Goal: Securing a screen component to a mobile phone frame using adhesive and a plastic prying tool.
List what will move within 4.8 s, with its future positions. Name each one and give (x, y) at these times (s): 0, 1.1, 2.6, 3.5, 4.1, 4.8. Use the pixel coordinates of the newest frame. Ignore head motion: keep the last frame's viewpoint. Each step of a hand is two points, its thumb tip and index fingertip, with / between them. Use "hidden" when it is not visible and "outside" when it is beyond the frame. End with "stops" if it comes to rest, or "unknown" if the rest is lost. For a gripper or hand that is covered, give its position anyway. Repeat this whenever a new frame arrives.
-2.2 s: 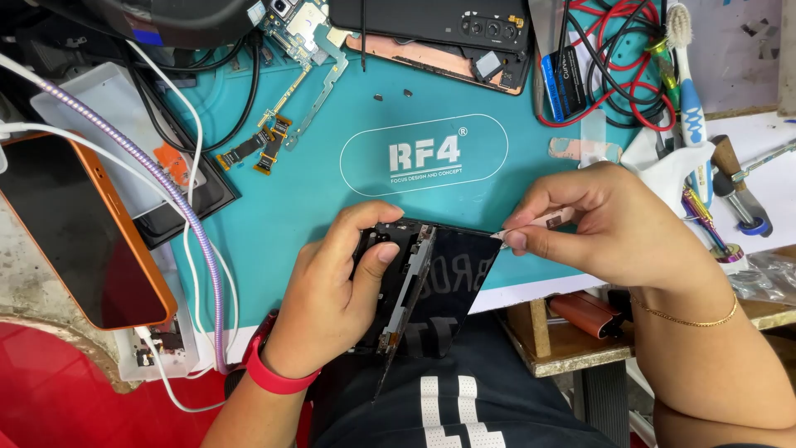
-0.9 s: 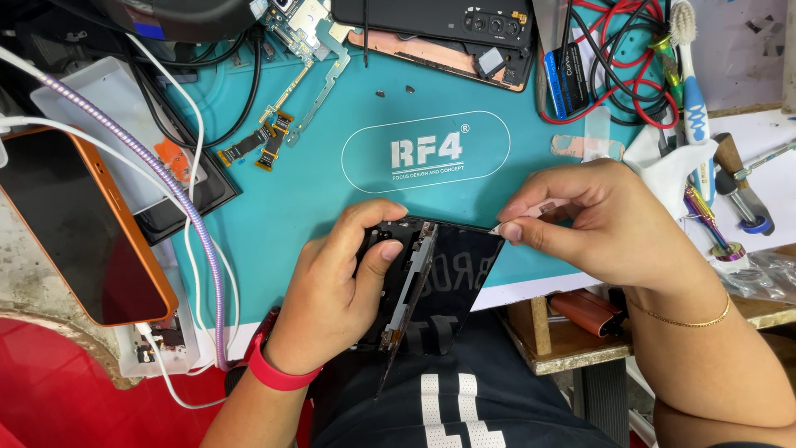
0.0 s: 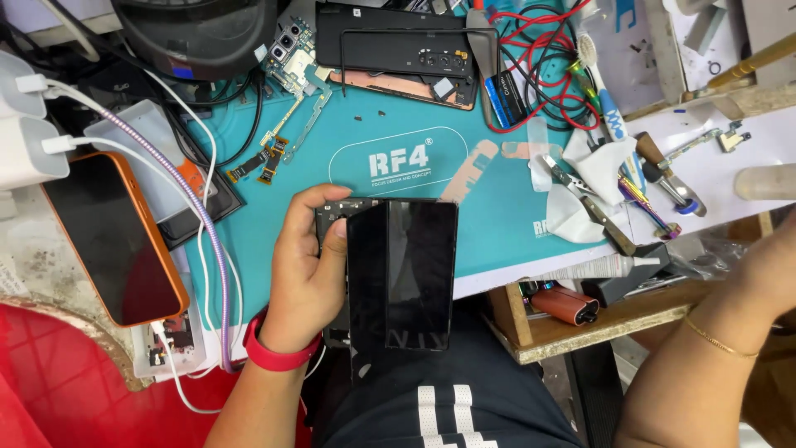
opened black foldable phone with loose screen: (386, 271) (384, 284) (408, 329) (391, 325) (397, 323) (412, 323)
thin pink plastic prying tool: (470, 172) (470, 181) (579, 395) hidden hidden hidden
translucent squeeze bottle with nozzle: (765, 183) (574, 198) (793, 227) stops
left hand: (338, 217)/(342, 188) (345, 224)/(349, 202) (367, 410)/(385, 427) (376, 392)/(395, 419) (391, 403)/(408, 419) (416, 411)/(430, 428)
right hand: outside/(786, 188) (618, 191)/(567, 174) (777, 265)/(769, 259) (518, 414)/(480, 381) (503, 384)/(497, 378) (502, 388)/(511, 381)

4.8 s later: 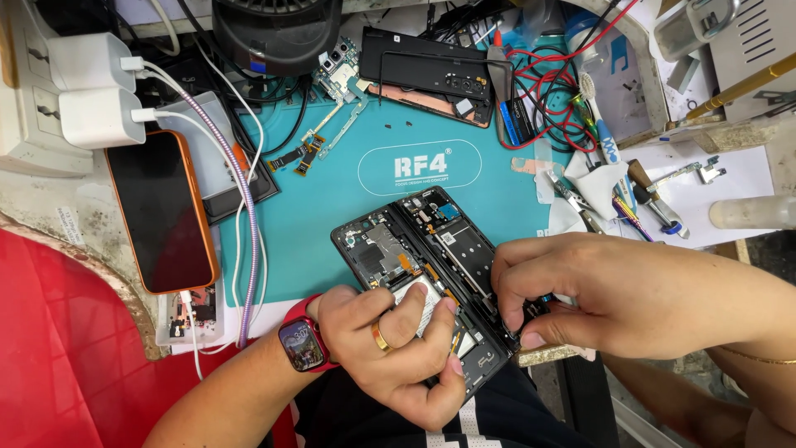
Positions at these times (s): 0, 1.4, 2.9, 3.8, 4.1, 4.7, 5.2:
opened black foldable phone with loose screen: (438, 286) (434, 290) (430, 213) (393, 247) stops
thin pink plastic prying tool: hidden (575, 342) (547, 176) (497, 247) (503, 240) stops
left hand: (439, 358)/(453, 371) (422, 343)/(432, 357) (402, 179)/(394, 159) (417, 201)/(424, 177) stops
right hand: (514, 345)/(521, 343) (524, 317)/(513, 333) (530, 189)/(520, 187) (492, 254)/(484, 265) (489, 247)/(483, 259) stops

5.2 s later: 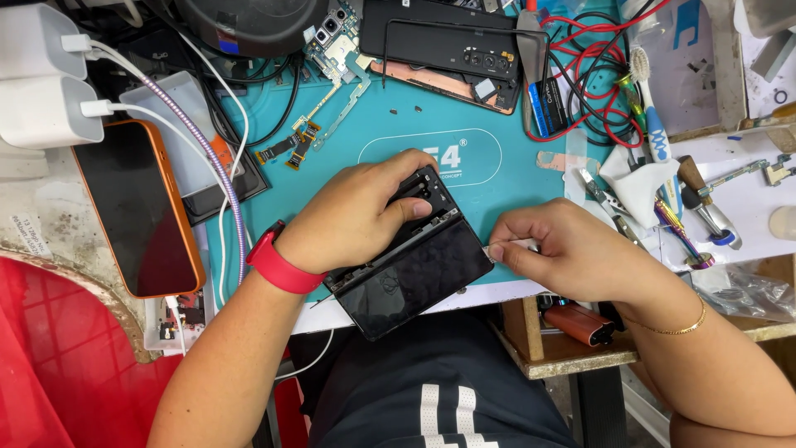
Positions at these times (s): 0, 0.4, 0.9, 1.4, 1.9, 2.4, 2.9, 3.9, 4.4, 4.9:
opened black foldable phone with loose screen: (400, 250) (400, 250) (443, 266) (451, 338) (439, 350) (446, 268) (433, 236) (430, 237) (428, 237) (428, 316)
thin pink plastic prying tool: (519, 244) (519, 242) (567, 249) outside outside (622, 280) (573, 206) (557, 230) (547, 228) (606, 447)
left hand: (429, 205)/(435, 168) (427, 206)/(436, 168) (420, 232)/(422, 194) (395, 443)/outside (406, 444)/(414, 407) (400, 234)/(390, 216) (386, 209)/(375, 178) (379, 215)/(371, 187) (379, 216)/(370, 186) (385, 356)/(391, 357)
right hand: (502, 250)/(494, 264) (500, 249)/(493, 263) (591, 287)/(597, 257) (614, 438)/(600, 409) (573, 447)/(590, 438) (574, 266)/(578, 265) (546, 203)/(536, 217) (521, 198)/(530, 215) (511, 195)/(517, 209) (561, 411)/(567, 398)

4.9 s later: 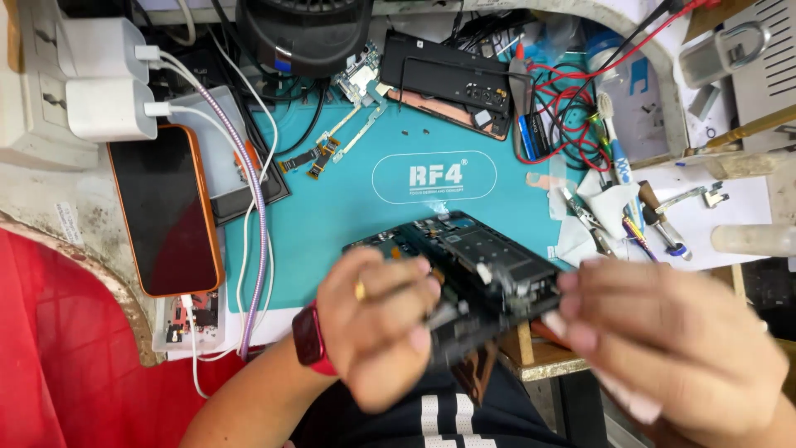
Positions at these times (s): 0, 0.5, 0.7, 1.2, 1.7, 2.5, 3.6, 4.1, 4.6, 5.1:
opened black foldable phone with loose screen: (454, 284) (443, 333) (443, 334) (478, 298) (423, 242) (445, 291) (446, 289) (449, 290) (449, 290) (429, 237)
thin pink plastic prying tool: (607, 373) (557, 432) (558, 433) (616, 336) (481, 133) (501, 193) (504, 193) (507, 194) (506, 194) (483, 140)
translucent squeeze bottle with nozzle: (754, 240) (754, 240) (754, 240) (754, 240) (754, 240) (612, 223) (605, 228) (601, 230) (603, 230) (794, 236)
left hand: (415, 322)/(422, 321) (429, 391)/(439, 394) (428, 391)/(440, 397) (429, 303)/(443, 314) (385, 193)/(383, 172) (413, 235)/(417, 218) (416, 235)/(418, 215) (418, 237)/(421, 217) (417, 236)/(421, 216) (380, 214)/(369, 187)
right hand: (569, 353)/(574, 338) (559, 431)/(573, 416) (559, 438)/(574, 419) (561, 315)/(574, 296) outside/(784, 266) (619, 215)/(601, 198) (604, 214)/(582, 201) (596, 209)/(567, 204) (596, 211)/(569, 203) (759, 213)/(795, 223)

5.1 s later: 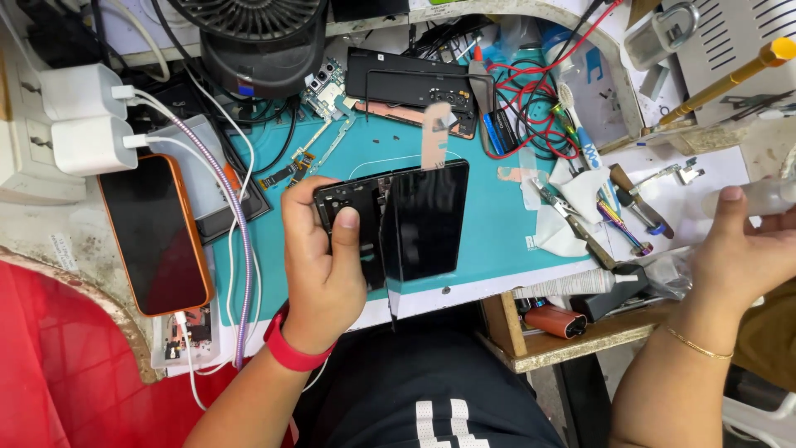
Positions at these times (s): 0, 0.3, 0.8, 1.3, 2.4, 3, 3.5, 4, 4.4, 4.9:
opened black foldable phone with loose screen: (396, 230) (414, 242) (414, 281) (409, 277) (425, 334) (422, 333) (421, 330) (422, 250) (410, 235) (411, 235)
thin pink plastic prying tool: (435, 134) (449, 165) (476, 227) (511, 305) (536, 418) (531, 417) (528, 408) (503, 223) (493, 209) (490, 208)
translucent squeeze bottle with nozzle: (754, 199) (716, 209) stops
left hand: (345, 212)/(336, 188) (358, 243)/(352, 215) (386, 269)/(368, 279) (394, 273)/(368, 277) (404, 381)/(410, 384) (396, 386)/(412, 384) (406, 427)/(405, 375) (392, 228)/(380, 214) (372, 219)/(362, 204) (374, 217)/(363, 202)
right hand: (734, 183)/(771, 190) (775, 224)/(764, 241) (491, 294)/(486, 281) (496, 296)/(482, 285) (544, 439)/(542, 416) (557, 437)/(541, 424) (536, 429)/(534, 400) (497, 221)/(498, 221) (471, 191)/(474, 204) (462, 193)/(476, 203)

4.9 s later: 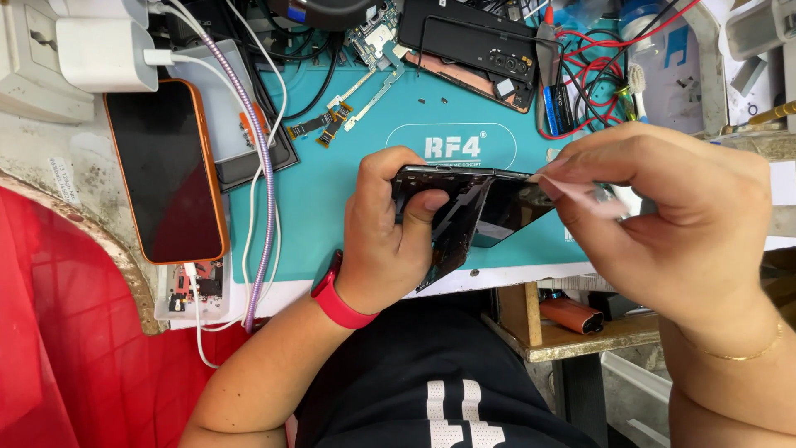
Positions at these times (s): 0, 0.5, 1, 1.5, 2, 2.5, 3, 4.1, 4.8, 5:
opened black foldable phone with loose screen: (470, 214) (473, 213) (473, 215) (471, 215) (477, 220) (477, 223) (475, 227) (475, 228) (468, 240) (463, 268)
thin pink plastic prying tool: (582, 195) (587, 170) (593, 167) (590, 166) (587, 168) (591, 178) (593, 185) (590, 205) (596, 240) (608, 373)
left hand: (433, 189)/(418, 169) (433, 189)/(418, 169) (435, 193)/(418, 172) (435, 193)/(417, 173) (439, 198)/(422, 175) (438, 199)/(422, 177) (440, 205)/(424, 184) (440, 208)/(425, 188) (441, 213)/(434, 216) (435, 325)/(428, 348)
right hand: (549, 174)/(566, 188) (552, 181)/(566, 107) (550, 187)/(570, 139) (544, 182)/(576, 146) (538, 188)/(570, 154) (545, 195)/(576, 161) (548, 192)/(576, 164) (545, 184)/(581, 192) (545, 215)/(569, 223) (598, 376)/(587, 360)

